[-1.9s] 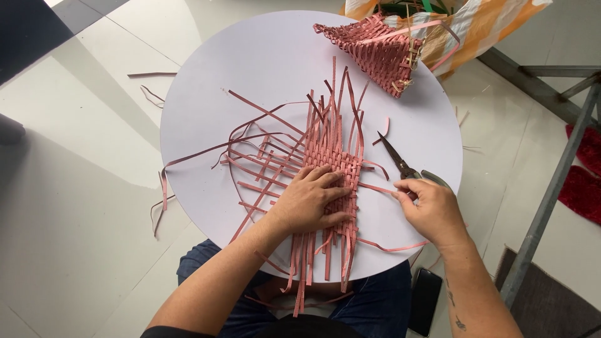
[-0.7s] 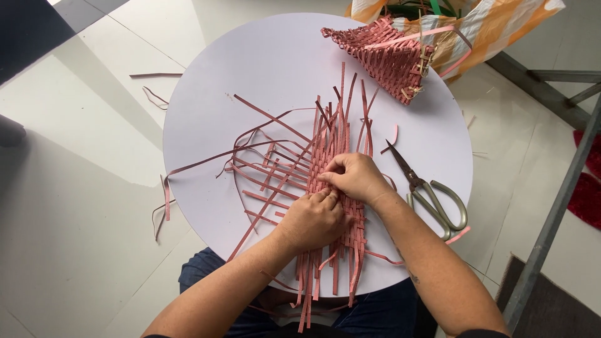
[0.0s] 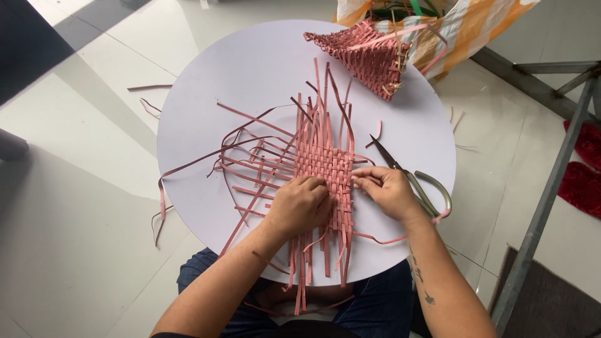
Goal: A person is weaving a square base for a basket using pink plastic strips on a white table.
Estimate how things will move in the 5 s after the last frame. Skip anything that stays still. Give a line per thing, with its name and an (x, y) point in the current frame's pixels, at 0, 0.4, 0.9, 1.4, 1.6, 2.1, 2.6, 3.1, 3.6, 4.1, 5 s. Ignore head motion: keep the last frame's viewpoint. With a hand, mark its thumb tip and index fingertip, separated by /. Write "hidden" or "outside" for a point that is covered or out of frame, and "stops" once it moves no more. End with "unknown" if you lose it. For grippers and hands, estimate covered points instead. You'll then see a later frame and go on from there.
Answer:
flat woven pink strip basket base: (324, 188) (312, 181) (316, 194) (318, 197) (320, 198) (318, 196) (320, 197) (320, 195) (317, 197) stops
left hand: (328, 197)/(326, 193) (310, 240)/(305, 244) (313, 197)/(314, 186) (325, 193)/(328, 176) (328, 192)/(326, 183) (326, 189)/(323, 184) (327, 189)/(325, 184) (326, 190)/(323, 182) (323, 192)/(320, 182) (322, 190)/(319, 182) (320, 189)/(313, 183)
right hand: (355, 179)/(352, 173) (347, 154)/(350, 147) (350, 158)/(342, 163) (341, 170)/(342, 176) (339, 179)/(340, 179) (341, 177)/(344, 180) (340, 178)/(344, 183) (340, 176)/(338, 178) (342, 178)/(342, 180) (341, 178)/(344, 180) (336, 177)/(338, 176)

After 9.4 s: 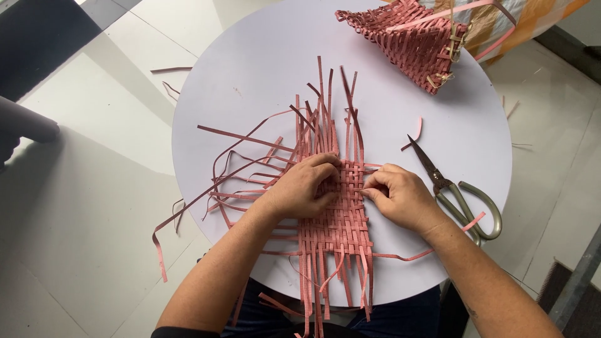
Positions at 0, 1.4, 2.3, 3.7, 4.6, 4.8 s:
flat woven pink strip basket base: (332, 207) (330, 206) (321, 205) (318, 204) (316, 201) (317, 200)
left hand: (336, 198)/(335, 184) (332, 193)/(335, 183) (318, 178)/(326, 172) (311, 180)/(317, 175) (319, 187)/(321, 176) (321, 189)/(323, 174)
right hand: (366, 191)/(365, 190) (365, 191)/(365, 194) (332, 182)/(333, 186) (332, 183)/(328, 180) (355, 186)/(354, 185) (352, 185)/(353, 185)

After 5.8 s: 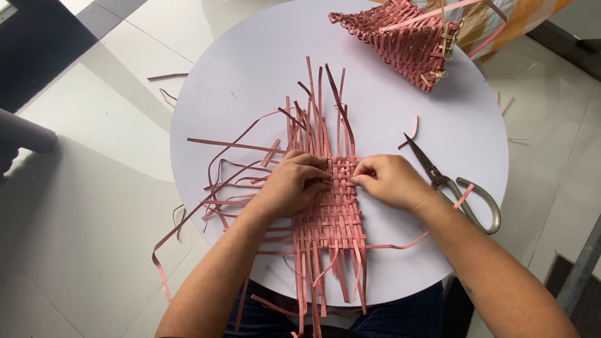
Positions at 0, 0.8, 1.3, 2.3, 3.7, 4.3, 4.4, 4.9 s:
left hand: (327, 187)/(327, 176) (326, 184)/(318, 181) (332, 181)/(317, 184) (325, 183)/(318, 186) (324, 193)/(319, 193) (315, 185)/(304, 188) (317, 184)/(306, 187) (319, 182)/(310, 186)
right hand: (355, 181)/(355, 182) (358, 182)/(356, 182) (357, 183)/(359, 184) (354, 183)/(357, 181) (325, 210)/(333, 172) (331, 209)/(345, 178) (330, 208)/(345, 174) (329, 206)/(342, 180)

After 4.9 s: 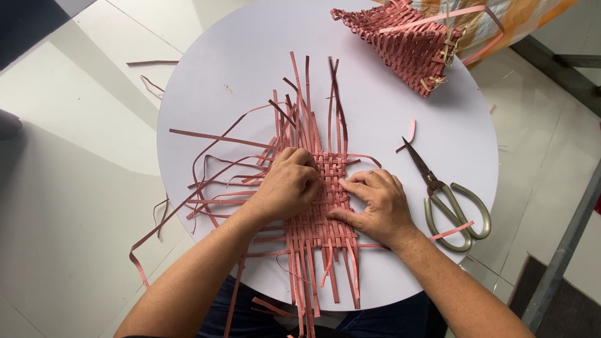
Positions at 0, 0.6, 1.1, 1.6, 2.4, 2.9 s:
flat woven pink strip basket base: (317, 200) (318, 200) (317, 201) (315, 201) (332, 171) (340, 180)
left hand: (317, 184)/(308, 188) (320, 184)/(308, 186) (315, 181)/(307, 186) (308, 182)/(304, 183) (208, 216)/(203, 210) (311, 178)/(306, 154)
right hand: (329, 210)/(341, 183) (331, 211)/(346, 180) (331, 213)/(346, 181) (326, 186)/(318, 178) (337, 147)/(333, 157) (336, 153)/(335, 160)

